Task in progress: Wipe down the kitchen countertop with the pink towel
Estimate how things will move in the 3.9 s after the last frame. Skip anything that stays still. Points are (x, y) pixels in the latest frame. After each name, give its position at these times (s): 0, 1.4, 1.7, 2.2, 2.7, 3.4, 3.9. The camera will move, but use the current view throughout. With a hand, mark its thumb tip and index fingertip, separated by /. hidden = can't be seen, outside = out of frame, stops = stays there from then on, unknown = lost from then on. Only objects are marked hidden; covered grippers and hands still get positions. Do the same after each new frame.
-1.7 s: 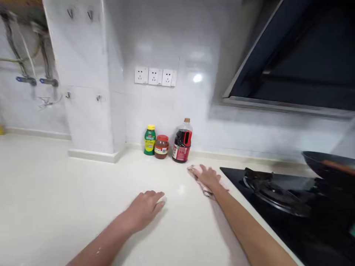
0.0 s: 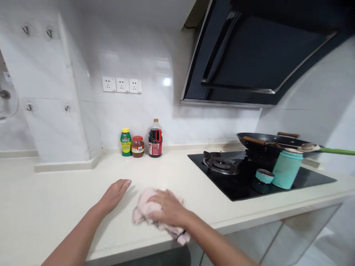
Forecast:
pink towel: (157, 212) (184, 238) (236, 225) (273, 214) (171, 244) (198, 236) (231, 197)
left hand: (130, 181)/(132, 185) (136, 185)/(136, 188) (137, 185)/(137, 188) (142, 188)/(141, 193) (142, 190)/(143, 195) (142, 189)/(142, 194) (140, 186)/(140, 191)
right hand: (148, 219)/(147, 203) (188, 247)/(184, 232) (232, 235)/(236, 217) (280, 231)/(273, 206) (177, 265)/(169, 233) (199, 247)/(196, 225) (223, 190)/(227, 184)

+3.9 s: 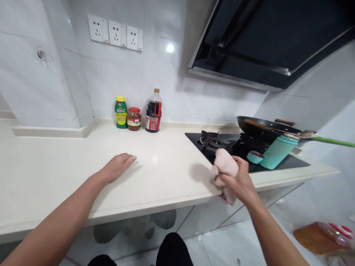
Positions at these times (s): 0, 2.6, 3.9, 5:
pink towel: (225, 171) (193, 193) (201, 172) (150, 174)
left hand: (136, 157)/(136, 162) (136, 163)/(136, 167) (142, 162)/(143, 163) (154, 191)/(158, 186)

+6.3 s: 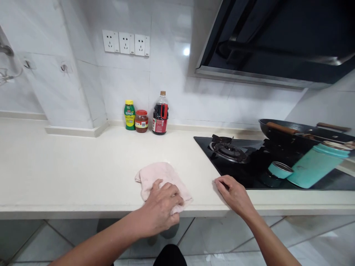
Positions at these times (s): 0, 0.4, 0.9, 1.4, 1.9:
pink towel: (161, 184) (147, 183) (174, 185) (163, 197) (213, 199)
left hand: (175, 214)/(182, 208) (163, 225)/(163, 207) (207, 224)/(204, 212) (167, 224)/(170, 184) (227, 217)/(227, 203)
right hand: (219, 183)/(216, 185) (218, 183)/(216, 185) (218, 182)/(217, 185) (217, 183)/(216, 185) (226, 178)/(218, 181)

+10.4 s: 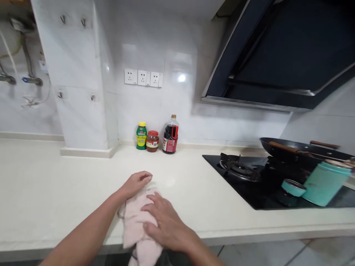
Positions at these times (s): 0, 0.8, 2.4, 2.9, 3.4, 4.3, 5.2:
pink towel: (141, 224) (226, 202) (194, 176) (161, 211) (213, 194) (221, 222) (188, 167)
left hand: (152, 177)/(152, 177) (159, 180)/(162, 181) (149, 174)/(151, 173) (146, 173)/(149, 174) (148, 173)/(150, 176) (149, 174)/(150, 177) (157, 189)/(157, 188)
right hand: (145, 229)/(141, 213) (219, 198)/(221, 189) (153, 189)/(155, 180) (168, 223)/(162, 205) (201, 194)/(204, 185) (223, 229)/(217, 215) (181, 165)/(184, 161)

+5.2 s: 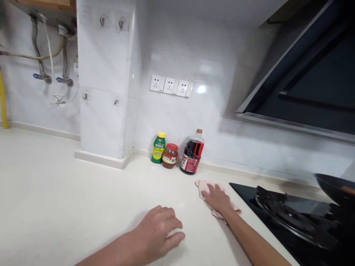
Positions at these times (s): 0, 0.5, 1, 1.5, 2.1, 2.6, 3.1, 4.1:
pink towel: (214, 197) (160, 179) (133, 182) (172, 209) (164, 206) (167, 224) (195, 242) outside
left hand: (181, 235)/(181, 233) (179, 220)/(179, 216) (166, 199)/(169, 195) (153, 184)/(157, 178) (145, 173)/(149, 171) (148, 176)/(152, 176) (152, 179)/(156, 178) (160, 192)/(161, 193)
right hand: (205, 192)/(208, 186) (153, 176)/(156, 169) (126, 184)/(126, 174) (153, 195)/(154, 185) (149, 204)/(150, 191) (171, 233)/(166, 213) unknown

